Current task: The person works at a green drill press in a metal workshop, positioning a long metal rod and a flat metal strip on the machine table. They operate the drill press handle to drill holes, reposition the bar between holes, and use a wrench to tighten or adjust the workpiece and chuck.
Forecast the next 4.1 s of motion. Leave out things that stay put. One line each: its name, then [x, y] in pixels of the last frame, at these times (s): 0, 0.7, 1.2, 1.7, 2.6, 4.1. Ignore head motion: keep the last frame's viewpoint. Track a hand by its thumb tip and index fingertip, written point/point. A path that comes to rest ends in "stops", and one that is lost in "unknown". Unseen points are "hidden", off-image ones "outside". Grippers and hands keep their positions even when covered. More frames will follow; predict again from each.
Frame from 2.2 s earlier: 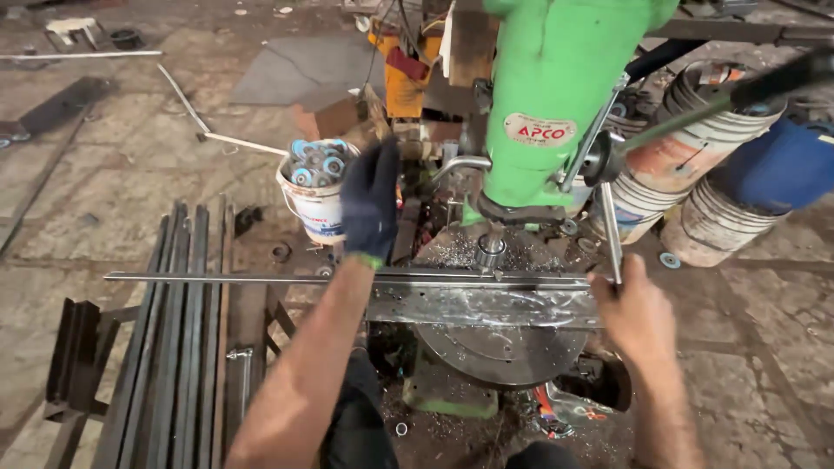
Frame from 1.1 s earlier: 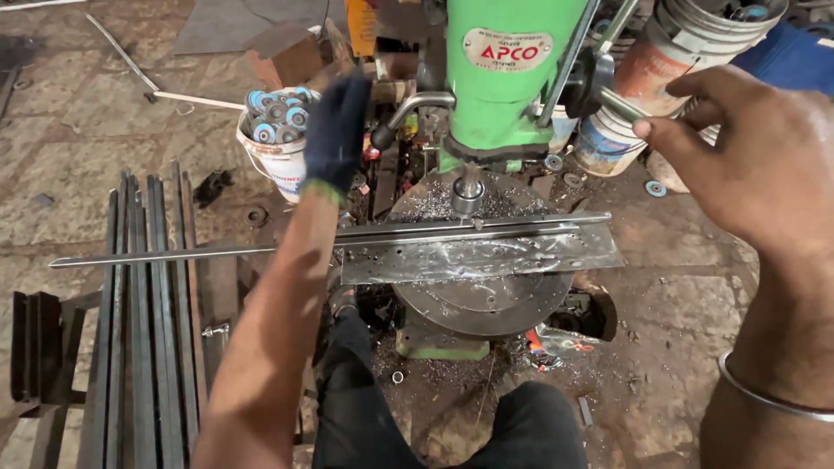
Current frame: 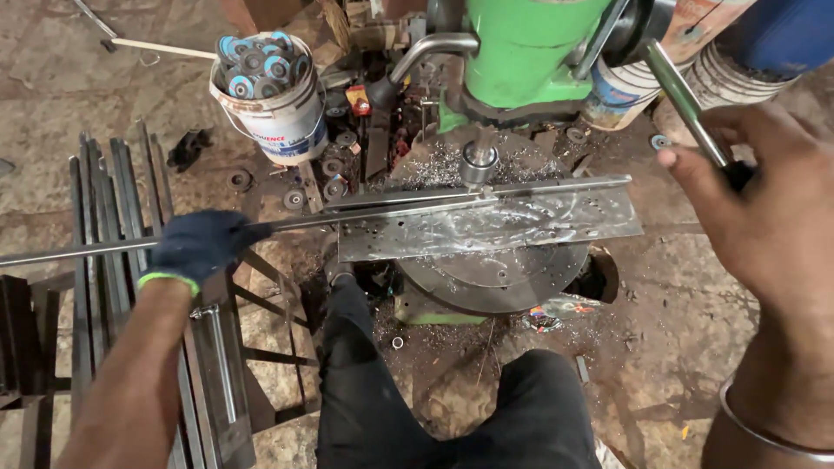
long thin metal rod: [228, 234] [243, 236] [243, 234] [251, 243] [245, 245] [242, 241]
chrome drill press feed handle with black grips: [685, 107] [675, 107] [673, 103] [675, 104] [690, 104] [627, 120]
left hand: [275, 228]/[253, 231] [330, 225]/[309, 227] [343, 219]/[322, 220] [333, 226]/[315, 222] [340, 219]/[325, 232] [344, 192]/[315, 211]
right hand: [667, 151]/[715, 119] [646, 163]/[695, 127] [638, 168]/[689, 138] [645, 166]/[691, 135] [659, 163]/[708, 121] [610, 184]/[633, 153]

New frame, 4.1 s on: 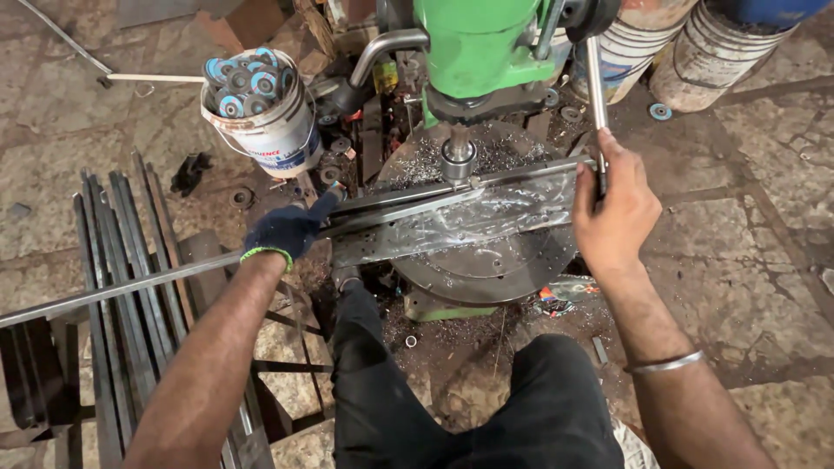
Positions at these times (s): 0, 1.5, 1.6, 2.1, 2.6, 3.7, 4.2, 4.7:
long thin metal rod: [228, 259] [219, 252] [222, 246] [228, 248] [227, 250] [230, 247] stops
chrome drill press feed handle with black grips: [597, 99] [642, 74] [646, 74] [613, 98] [586, 104] [579, 97] [587, 99] [588, 97]
left hand: [329, 200]/[305, 221] [326, 228]/[315, 230] [334, 222]/[311, 232] [333, 221]/[310, 230] [333, 220]/[308, 232] [339, 226]/[314, 226] stops
right hand: [588, 166]/[607, 132] [669, 150]/[685, 140] [668, 158]/[685, 148] [600, 173]/[632, 144] [563, 147]/[581, 168] [558, 142]/[580, 166] [566, 150]/[591, 175] [576, 144]/[585, 168]

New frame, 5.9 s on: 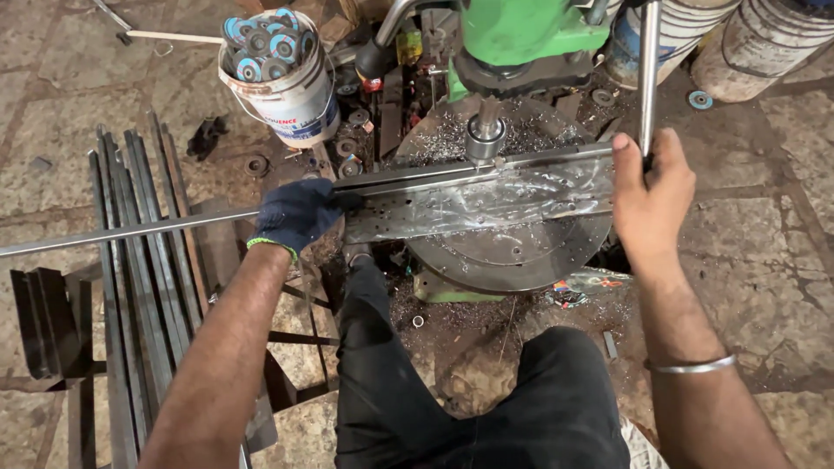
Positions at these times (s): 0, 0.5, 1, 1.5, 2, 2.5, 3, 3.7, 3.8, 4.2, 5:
long thin metal rod: [241, 214] [241, 214] [237, 214] [241, 210] [239, 211] [238, 208] [220, 239] [247, 220] [247, 208] [253, 205] [254, 204]
flat metal plate with raised edge: [503, 193] [503, 193] [503, 193] [503, 193] [503, 193] [506, 197] [498, 197] [501, 199] [500, 196] [486, 195] [488, 196]
chrome drill press feed handle with black grips: [648, 76] [707, 77] [646, 95] [647, 87] [641, 79] [659, 79] [650, 77] stops
left hand: [358, 200]/[332, 201] [342, 208]/[338, 201] [345, 204]/[332, 197] [344, 200]/[341, 174] [351, 196]/[337, 191] [353, 197]/[334, 195] [317, 221]/[294, 233] [350, 203]/[330, 202] [349, 199]/[326, 200] stops
right hand: [624, 137]/[640, 156] [768, 177]/[757, 165] [626, 199]/[663, 172] [629, 174]/[654, 168] [611, 131]/[623, 159] [615, 148]/[618, 164] [611, 143]/[617, 165] [618, 146]/[624, 169] [617, 144]/[625, 170] [613, 145]/[618, 169] [612, 140]/[618, 162]

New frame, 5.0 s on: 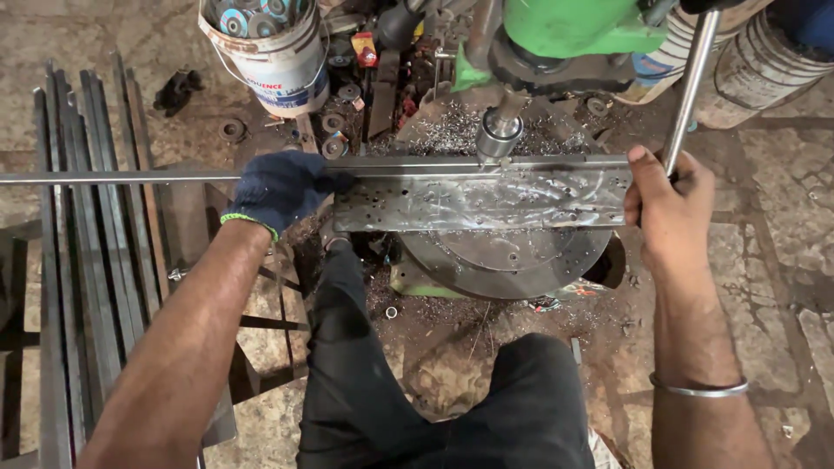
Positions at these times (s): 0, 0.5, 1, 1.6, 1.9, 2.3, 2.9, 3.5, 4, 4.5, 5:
long thin metal rod: [242, 176] [240, 173] [236, 180] [236, 187] [239, 185] [238, 184] [238, 181] [241, 185] [244, 174] [222, 164] [207, 177]
chrome drill press feed handle with black grips: [689, 89] [680, 79] [668, 73] [652, 65] [652, 71] [661, 73] [658, 68] [651, 71] [717, 107] [777, 50] [793, 23]
left hand: [347, 179]/[326, 178] [347, 178]/[319, 177] [354, 180]/[320, 180] [354, 180]/[323, 185] [353, 178]/[326, 183] [353, 181]/[323, 186] [353, 182]/[326, 179] [346, 183]/[328, 181] [332, 189]/[330, 173] [335, 175]/[314, 144] outside
right hand: [636, 150]/[638, 174] [631, 127]/[626, 144] [626, 117]/[625, 140] [610, 94]/[612, 113] [612, 73]/[615, 82] [618, 108]/[618, 126] [614, 91]/[616, 104] [601, 80]/[611, 72] [676, 178]/[732, 143] outside outside

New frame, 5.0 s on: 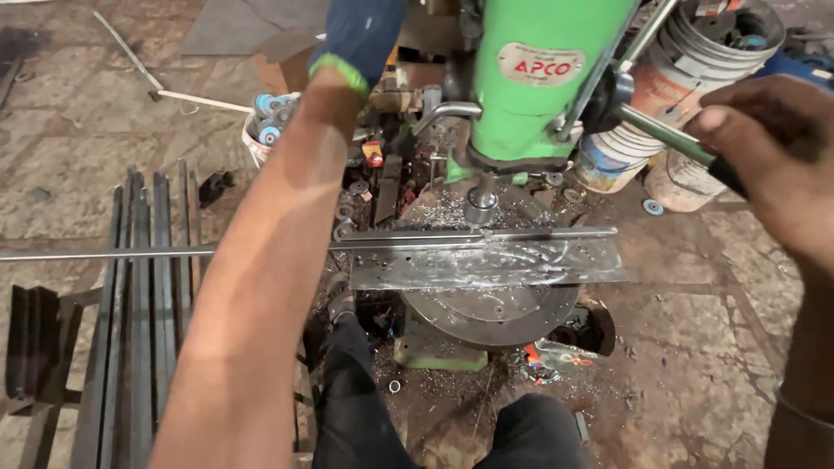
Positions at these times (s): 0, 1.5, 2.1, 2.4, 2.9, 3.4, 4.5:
long thin metal rod: [215, 250] [215, 250] [215, 250] [215, 250] [215, 250] [249, 247] [265, 240]
chrome drill press feed handle with black grips: [667, 135] [687, 67] stops
left hand: [390, 19]/[391, 6] [360, 316]/[361, 293] [506, 305]/[506, 277] [518, 301]/[520, 277] [462, 242]/[454, 228] [484, 223]/[470, 223] [477, 221]/[472, 220]
right hand: [711, 112]/[707, 105] [517, 348]/[513, 341] [570, 369]/[563, 368] [628, 399]/[619, 394] [616, 418]/[607, 412] [589, 328]/[573, 327] [519, 150]/[490, 156]

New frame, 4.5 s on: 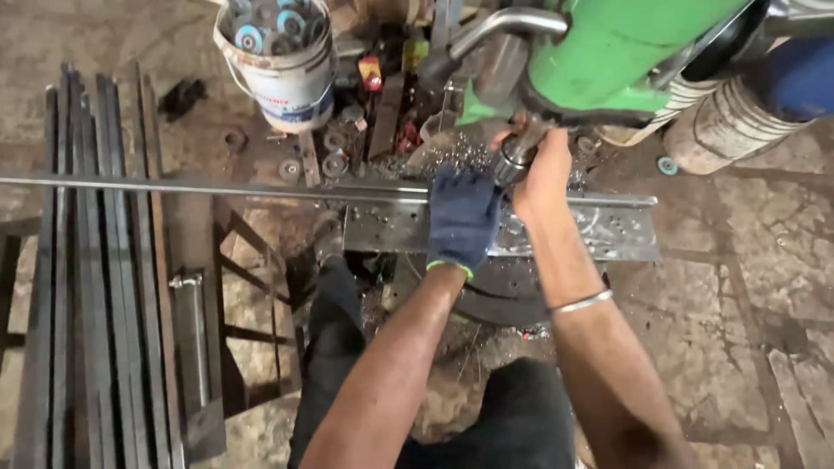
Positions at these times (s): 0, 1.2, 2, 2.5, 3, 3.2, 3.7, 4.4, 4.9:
chrome drill press feed handle with black grips: [801, 23] [801, 23] [801, 23] [801, 23] [801, 23] [801, 23] [801, 23] [801, 23] [684, 164]
left hand: [498, 198]/[492, 196] [496, 198]/[486, 202] [492, 196]/[485, 200] [491, 197]/[485, 198] [493, 197]/[486, 199] [489, 200]/[483, 200] [484, 205]/[483, 199] [485, 196]/[477, 196] [467, 209]/[476, 182]
right hand: [556, 119]/[520, 123] [551, 117]/[509, 127] [554, 110]/[523, 110] [510, 128]/[501, 133] [507, 126]/[477, 128] [515, 116]/[488, 132] [507, 114]/[485, 120] outside [731, 246]/[766, 220]

